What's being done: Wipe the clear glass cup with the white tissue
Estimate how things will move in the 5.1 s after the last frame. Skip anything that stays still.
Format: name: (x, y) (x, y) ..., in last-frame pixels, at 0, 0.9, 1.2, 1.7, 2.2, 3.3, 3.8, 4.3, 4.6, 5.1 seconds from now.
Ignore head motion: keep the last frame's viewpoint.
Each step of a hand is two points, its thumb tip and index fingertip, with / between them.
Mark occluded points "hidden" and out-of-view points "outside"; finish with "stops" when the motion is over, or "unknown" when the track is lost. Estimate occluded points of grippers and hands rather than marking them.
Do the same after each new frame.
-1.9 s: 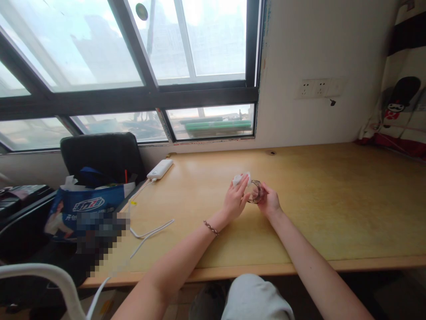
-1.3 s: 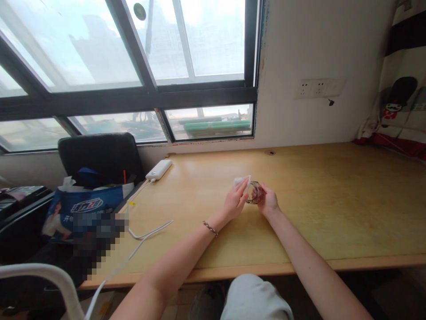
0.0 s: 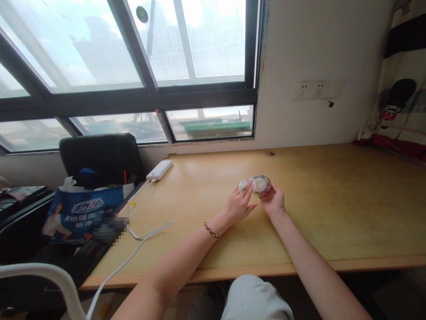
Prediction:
clear glass cup: (261, 186) (256, 185) (258, 187) (254, 187) (253, 194) (256, 191) (261, 185) (253, 181) (248, 186) (249, 187)
white tissue: (246, 185) (256, 191) (244, 184) (258, 195) (237, 182) (252, 188) (251, 193) (246, 197) (242, 193) (241, 192)
left hand: (258, 206)/(256, 185) (262, 211)/(264, 192) (256, 202)/(253, 183) (264, 218)/(269, 201) (245, 190)/(249, 186) (260, 206)/(261, 188) (252, 194)/(256, 200) (246, 189)/(249, 192) (241, 185)/(244, 186) (239, 183)/(245, 185)
right hand: (271, 183)/(268, 183) (266, 184)/(262, 183) (266, 184)/(260, 180) (264, 184)/(261, 187) (263, 185)/(263, 189) (264, 186)/(264, 194) (273, 180)/(269, 184) (250, 190)/(249, 191) (247, 195)/(245, 195) (243, 196)/(253, 177)

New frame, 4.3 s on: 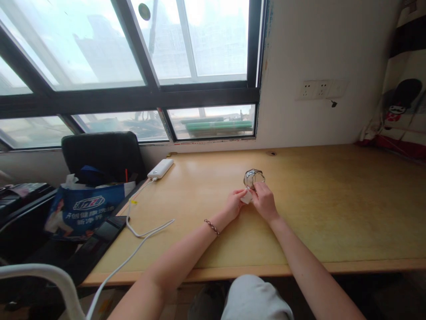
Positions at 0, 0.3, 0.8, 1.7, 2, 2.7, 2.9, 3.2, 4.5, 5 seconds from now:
clear glass cup: (254, 180) (249, 185) (249, 187) (254, 185) (250, 188) (254, 185) (256, 185) (257, 184) (256, 178) (303, 164)
white tissue: (247, 196) (243, 192) (242, 192) (243, 184) (243, 184) (248, 187) (247, 188) (237, 183) (246, 194) (248, 194)
left hand: (247, 189)/(250, 192) (242, 185)/(245, 185) (240, 183)/(246, 184) (245, 190)/(249, 181) (244, 190)/(248, 180) (250, 200)/(258, 195) (249, 198)/(257, 194) (241, 188)/(247, 183) (244, 185)/(246, 185) (248, 190)/(249, 188)
right hand: (251, 189)/(250, 191) (249, 195)/(246, 195) (244, 195)/(255, 177) (248, 191)/(258, 178) (244, 197)/(252, 179) (250, 192)/(261, 178) (251, 191)/(263, 177) (250, 188)/(262, 177) (258, 187)/(257, 184) (303, 170)/(304, 167)

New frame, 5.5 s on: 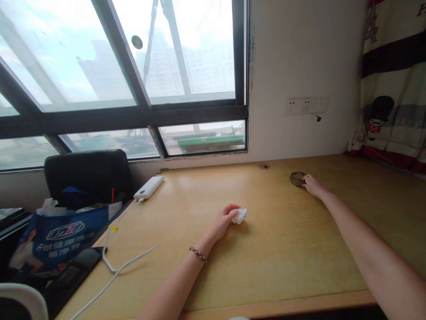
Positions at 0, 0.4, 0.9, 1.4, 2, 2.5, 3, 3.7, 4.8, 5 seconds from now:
white tissue: (240, 215) (239, 215) (238, 212) (240, 215) (243, 212) (243, 213) (242, 217) (242, 226) (245, 215) (242, 215)
left hand: (239, 211)/(241, 209) (239, 211)/(241, 209) (235, 207)/(239, 207) (236, 210)/(241, 210) (234, 213)/(241, 213) (229, 204)/(240, 212) (234, 208)/(239, 208) (235, 210)/(239, 211) (231, 206)/(232, 201) (239, 216)/(240, 209)
right hand: (302, 184)/(302, 181) (305, 184)/(303, 181) (282, 183)/(277, 175) (245, 211)/(242, 210) (253, 207)/(252, 202) (249, 211)/(248, 204) (249, 211)/(247, 200) (245, 216)/(246, 202) (251, 206)/(249, 204) (251, 206)/(249, 204)

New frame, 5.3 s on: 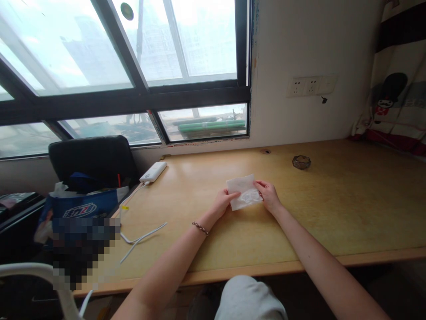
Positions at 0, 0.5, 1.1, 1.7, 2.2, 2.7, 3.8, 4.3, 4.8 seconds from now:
white tissue: (244, 192) (242, 189) (243, 193) (245, 192) (247, 190) (247, 191) (245, 192) (247, 192) (252, 187)
left hand: (241, 194)/(242, 192) (237, 191)/(239, 188) (233, 193)/(236, 190) (233, 196)/(235, 194) (236, 197)/(241, 195) (236, 189)/(242, 190) (243, 198)/(247, 197) (242, 200)/(246, 200) (241, 200)/(245, 200)
right hand: (254, 184)/(251, 184) (252, 187)/(248, 186) (255, 190)/(251, 187) (257, 190)/(256, 188) (256, 185)/(259, 182) (257, 184)/(257, 180) (250, 189)/(239, 189) (257, 181)/(248, 179) (263, 177)/(256, 174)

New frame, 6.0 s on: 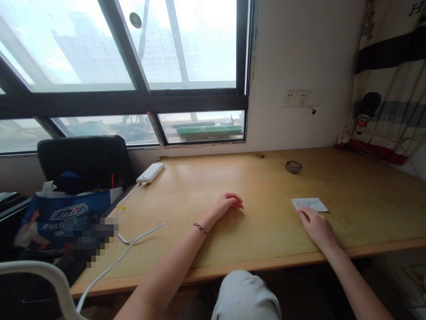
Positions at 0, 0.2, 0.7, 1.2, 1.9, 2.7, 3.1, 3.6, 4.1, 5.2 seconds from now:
left hand: (238, 202)/(242, 203) (238, 202)/(242, 202) (238, 196)/(241, 193) (227, 187)/(233, 183) (231, 188)/(239, 188) (231, 187)/(239, 188) (231, 187)/(238, 188) (231, 188)/(239, 188) (231, 188)/(239, 189) (234, 190)/(238, 185)
right hand: (299, 213)/(296, 211) (308, 215)/(305, 213) (286, 203)/(282, 199) (222, 191)/(219, 183) (226, 190)/(222, 188) (226, 190)/(223, 188) (226, 189)/(223, 188) (226, 190)/(223, 188) (226, 190)/(223, 189) (226, 190)/(229, 181)

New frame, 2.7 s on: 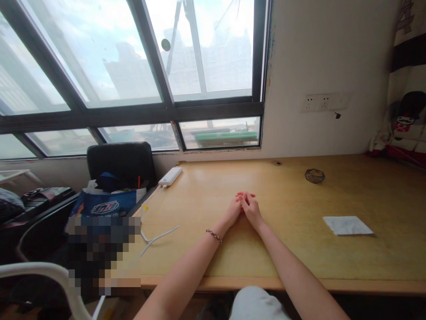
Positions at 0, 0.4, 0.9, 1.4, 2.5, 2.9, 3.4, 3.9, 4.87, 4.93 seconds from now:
white tissue: (347, 226) (347, 226) (347, 226) (347, 226) (347, 226) (347, 226) (347, 226) (347, 226) (342, 220) (324, 211)
left hand: (246, 195)/(254, 195) (246, 195)/(254, 196) (247, 195)/(254, 196) (247, 195)/(254, 196) (250, 198)/(253, 193) (250, 198)/(248, 187) (250, 198)/(249, 187) (250, 198)/(249, 187) (242, 196)/(245, 195) (242, 196)/(245, 196)
right hand: (241, 197)/(238, 195) (241, 196)/(238, 195) (241, 197)/(238, 195) (241, 197)/(238, 195) (241, 197)/(244, 188) (241, 197)/(247, 186) (241, 197)/(248, 186) (241, 197)/(247, 186) (297, 202)/(316, 200) (287, 201)/(302, 196)

